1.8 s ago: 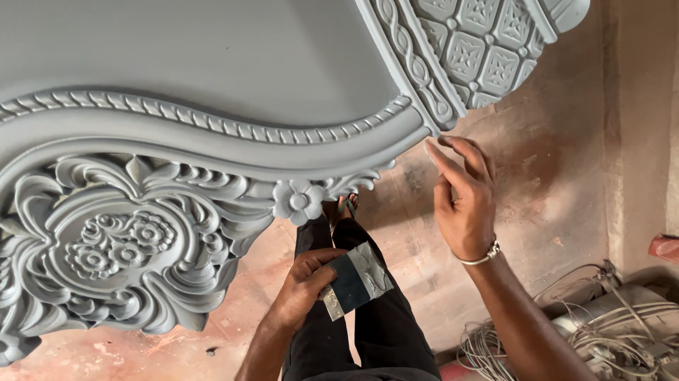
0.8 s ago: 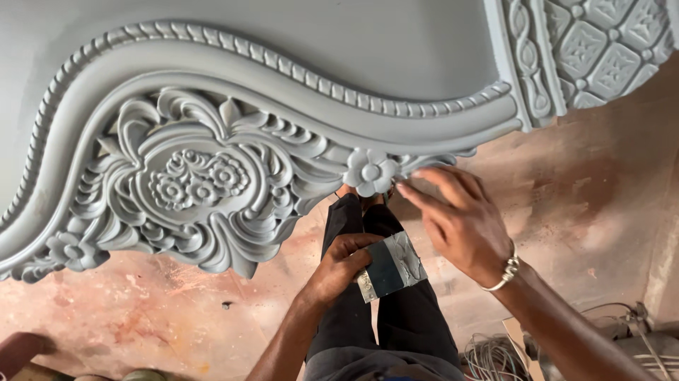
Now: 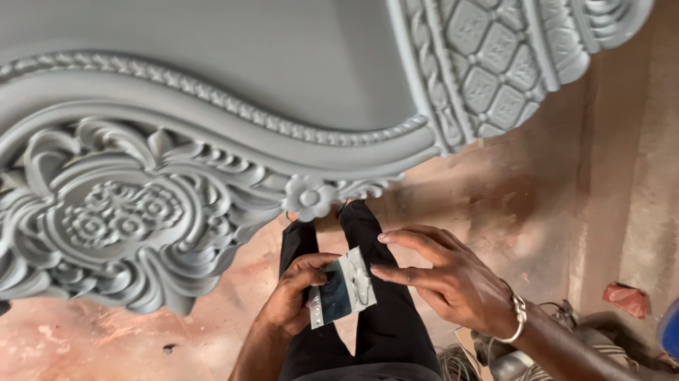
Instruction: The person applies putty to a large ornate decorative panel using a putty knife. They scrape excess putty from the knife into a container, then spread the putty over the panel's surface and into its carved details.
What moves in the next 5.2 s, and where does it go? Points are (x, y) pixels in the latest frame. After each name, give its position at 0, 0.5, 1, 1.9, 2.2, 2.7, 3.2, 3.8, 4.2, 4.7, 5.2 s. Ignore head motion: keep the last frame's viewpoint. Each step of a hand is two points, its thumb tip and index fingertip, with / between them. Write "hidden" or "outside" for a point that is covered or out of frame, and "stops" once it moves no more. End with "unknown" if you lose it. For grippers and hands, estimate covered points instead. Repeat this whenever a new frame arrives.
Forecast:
metal putty scraper blade: (342, 288) (447, 252) (476, 247) (487, 230) (497, 222) (528, 169) (555, 87) (527, 68) (567, 52) (639, 33) (647, 3)
left hand: (327, 280)/(348, 262) (426, 245)/(440, 230) (455, 241)/(468, 228) (469, 221)/(476, 209) (479, 212)/(485, 202) (510, 154)/(519, 151) (541, 68)/(547, 68) (510, 48)/(517, 51) (542, 41)/(556, 36) (605, 30)/(623, 10) (622, 7)/outside
right hand: (417, 279)/(374, 273) (532, 180)/(523, 156) (553, 145)/(540, 124) (607, 105)/(601, 74) (621, 94)/(614, 61) (656, 75)/(666, 24) (664, 77)/(652, 53) outside outside outside outside

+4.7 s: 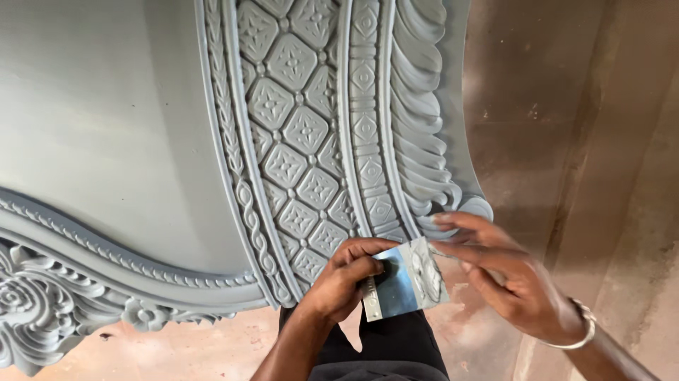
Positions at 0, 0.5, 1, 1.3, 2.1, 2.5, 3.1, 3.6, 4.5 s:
metal putty scraper blade: (402, 279) (404, 262) (408, 271) (405, 262) (388, 284) (371, 287) (350, 285) (343, 280) (359, 260)
left hand: (378, 267)/(402, 252) (382, 260)/(404, 241) (385, 262)/(406, 243) (383, 253)/(405, 235) (367, 278)/(386, 260) (349, 282)/(368, 262) (329, 279)/(346, 260) (321, 274)/(338, 252) (335, 253)/(356, 237)
right hand: (477, 277)/(439, 244) (487, 256)/(442, 236) (494, 256)/(458, 237) (458, 257)/(424, 239) (385, 138)/(363, 123) (382, 103)/(363, 88) (399, 98)/(370, 101) (420, 76)/(383, 85) outside

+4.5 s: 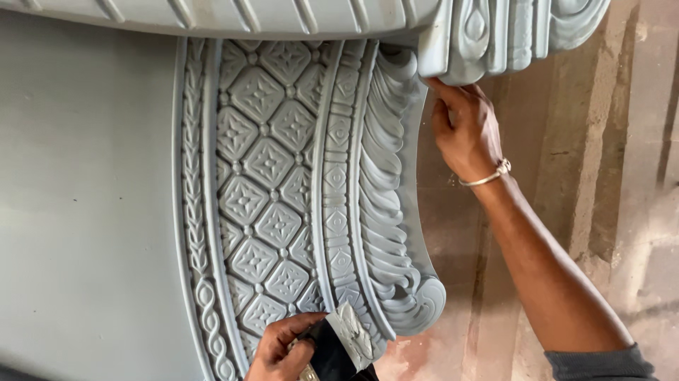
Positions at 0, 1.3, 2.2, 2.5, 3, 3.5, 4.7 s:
metal putty scraper blade: (334, 347) (272, 346) outside outside outside outside outside
left hand: (309, 342)/(329, 321) (246, 343)/(266, 318) outside/(237, 372) outside/(228, 379) outside outside outside
right hand: (437, 95)/(422, 68) (340, 331)/(279, 339) (209, 265)/(147, 262) (212, 262)/(161, 252) (225, 362)/(190, 355) (225, 372)/(176, 380) outside

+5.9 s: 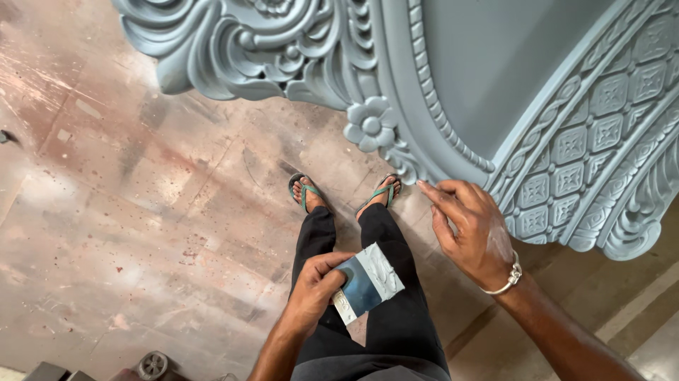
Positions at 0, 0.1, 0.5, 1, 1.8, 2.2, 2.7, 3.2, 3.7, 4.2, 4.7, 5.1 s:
metal putty scraper blade: (364, 284) (361, 281) (327, 269) (308, 252) (301, 192) (288, 176) (247, 131) (158, 127) (116, 115) (84, 111) (69, 107) outside
left hand: (343, 275)/(364, 261) (337, 273)/(358, 259) (308, 261)/(330, 248) (286, 245)/(310, 232) (275, 189)/(294, 173) (261, 173)/(283, 157) (216, 126)/(251, 106) (126, 117)/(166, 102) (84, 108)/(122, 94) (53, 108)/(91, 87) (37, 102)/(78, 82) outside
right hand: (437, 210)/(422, 181) (428, 201)/(411, 171) (391, 136)/(372, 105) (391, 101)/(364, 88) (329, 18)/outside (327, 16)/outside (282, 81)/(215, 38) (149, 61)/(87, 49) outside outside outside outside

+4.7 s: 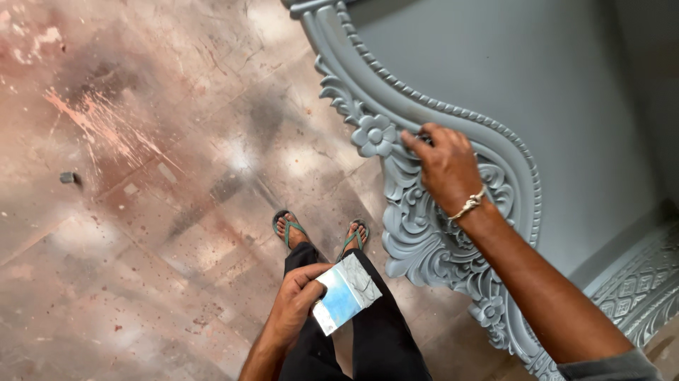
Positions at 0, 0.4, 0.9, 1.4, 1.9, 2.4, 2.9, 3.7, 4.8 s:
metal putty scraper blade: (343, 294) (370, 300) (383, 322) (378, 291) (341, 213) (283, 167) (275, 139) (216, 78) (174, 19)
left hand: (323, 287)/(343, 273) (348, 291)/(369, 266) (357, 317)/(397, 281) (363, 280)/(383, 260) (318, 197)/(342, 182) (259, 153)/(284, 149) (251, 133)/(278, 123) (189, 72)/(223, 59) (147, 23)/(171, 9)
right hand: (425, 142)/(397, 127) (430, 299)/(394, 265) (463, 358)/(434, 329) (475, 300)/(429, 303) (387, 121)/(365, 91) (343, 51)/(321, 33) (361, 53)/(336, 51) (266, 55)/(193, 37) outside

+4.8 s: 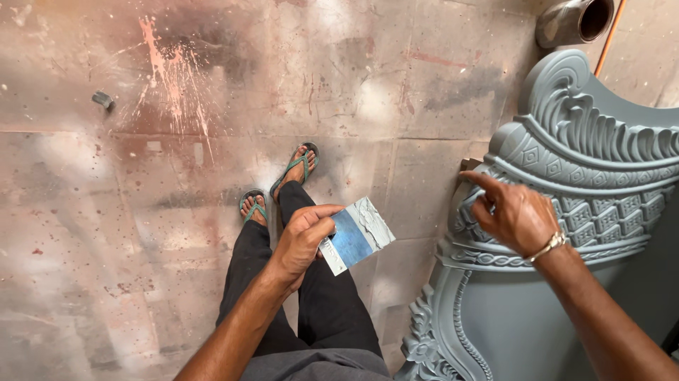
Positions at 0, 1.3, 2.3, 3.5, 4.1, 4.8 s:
metal putty scraper blade: (354, 235) (378, 205) (311, 302) outside outside outside
left hand: (334, 224)/(354, 216) (360, 195)/(379, 184) (289, 293)/(314, 281) outside/(352, 378) outside/(335, 373) outside
right hand: (483, 202)/(469, 175) (510, 190)/(493, 152) (451, 296)/(433, 274) outside outside (432, 380)/(421, 348)

